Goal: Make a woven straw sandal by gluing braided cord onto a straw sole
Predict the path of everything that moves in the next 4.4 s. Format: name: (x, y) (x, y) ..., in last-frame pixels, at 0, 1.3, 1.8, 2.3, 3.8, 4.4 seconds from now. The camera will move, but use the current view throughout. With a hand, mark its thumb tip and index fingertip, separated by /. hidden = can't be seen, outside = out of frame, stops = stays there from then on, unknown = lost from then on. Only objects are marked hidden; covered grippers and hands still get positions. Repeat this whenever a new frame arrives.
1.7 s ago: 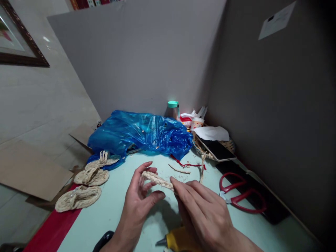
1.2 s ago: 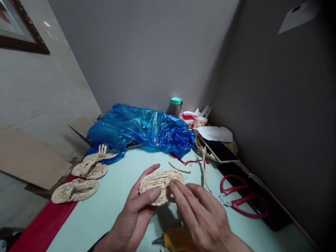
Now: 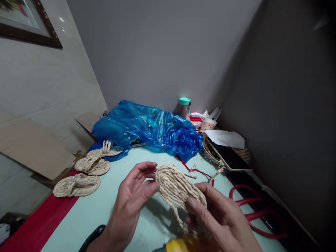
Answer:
woven straw sole with trailing braided cord: (178, 188) hidden (168, 202) (170, 202) (208, 156) (218, 172)
left hand: (158, 179)/(155, 165) (140, 165)/(142, 158) (158, 182)/(154, 164) (159, 180)/(162, 175) (156, 170)/(153, 168) (179, 185)/(178, 181)

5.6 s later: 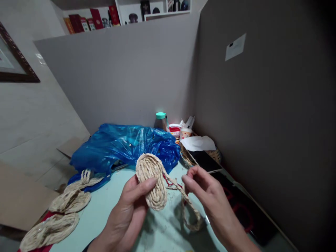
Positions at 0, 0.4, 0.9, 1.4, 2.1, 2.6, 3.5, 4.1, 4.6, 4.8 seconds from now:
woven straw sole with trailing braided cord: (152, 181) (144, 181) (155, 191) (160, 197) (155, 227) (142, 210) (114, 201) (114, 204) stops
left hand: (158, 176)/(156, 165) (149, 177)/(149, 167) (160, 187)/(158, 170) (155, 190)/(156, 170) (151, 225)/(149, 203) (140, 196)/(141, 203) (115, 185)/(116, 185) (124, 197)/(127, 209) (111, 201)/(134, 185) (129, 215)/(139, 184)
right hand: (182, 175)/(189, 185) (214, 155)/(222, 174) (191, 169)/(190, 157) (186, 182)/(184, 183) (180, 206)/(173, 206) (175, 189)/(170, 185) (160, 219)/(153, 220) (156, 206)/(159, 204) (134, 187)/(134, 182) (131, 183)/(129, 183)

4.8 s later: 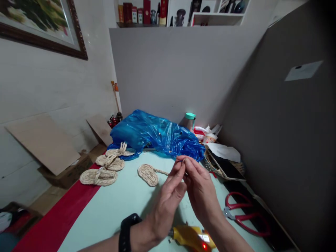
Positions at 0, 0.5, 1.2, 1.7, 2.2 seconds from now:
left hand: (184, 180)/(185, 164) (200, 175)/(189, 154) (183, 164)/(176, 151) (166, 151)/(167, 145) (151, 158)/(149, 164)
right hand: (186, 159)/(180, 160) (189, 154)/(186, 151) (180, 152)/(177, 148) (165, 180)/(158, 158) (202, 165)/(213, 180)

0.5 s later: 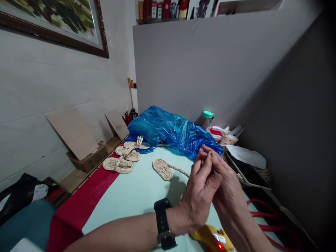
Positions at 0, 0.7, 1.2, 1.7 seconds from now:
left hand: (225, 173)/(210, 152) (205, 161)/(194, 148) (186, 147)/(185, 142) (167, 153)/(166, 159)
right hand: (211, 152)/(206, 149) (200, 149)/(197, 145) (182, 175)/(176, 153) (222, 165)/(234, 183)

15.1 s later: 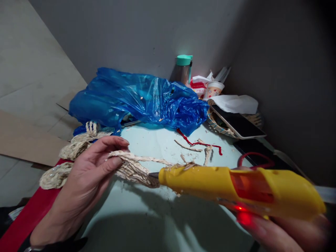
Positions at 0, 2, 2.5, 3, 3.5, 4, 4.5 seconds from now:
woven straw sole with trailing braided cord: (134, 171) (123, 156) (127, 162) (144, 172) (149, 184) (154, 186) (154, 184)
left hand: (128, 155)/(124, 144) (118, 145)/(113, 134) (118, 148)/(119, 141) (136, 157)/(141, 152) (145, 166)/(154, 164) (149, 168)/(158, 170) (150, 165)/(155, 165)

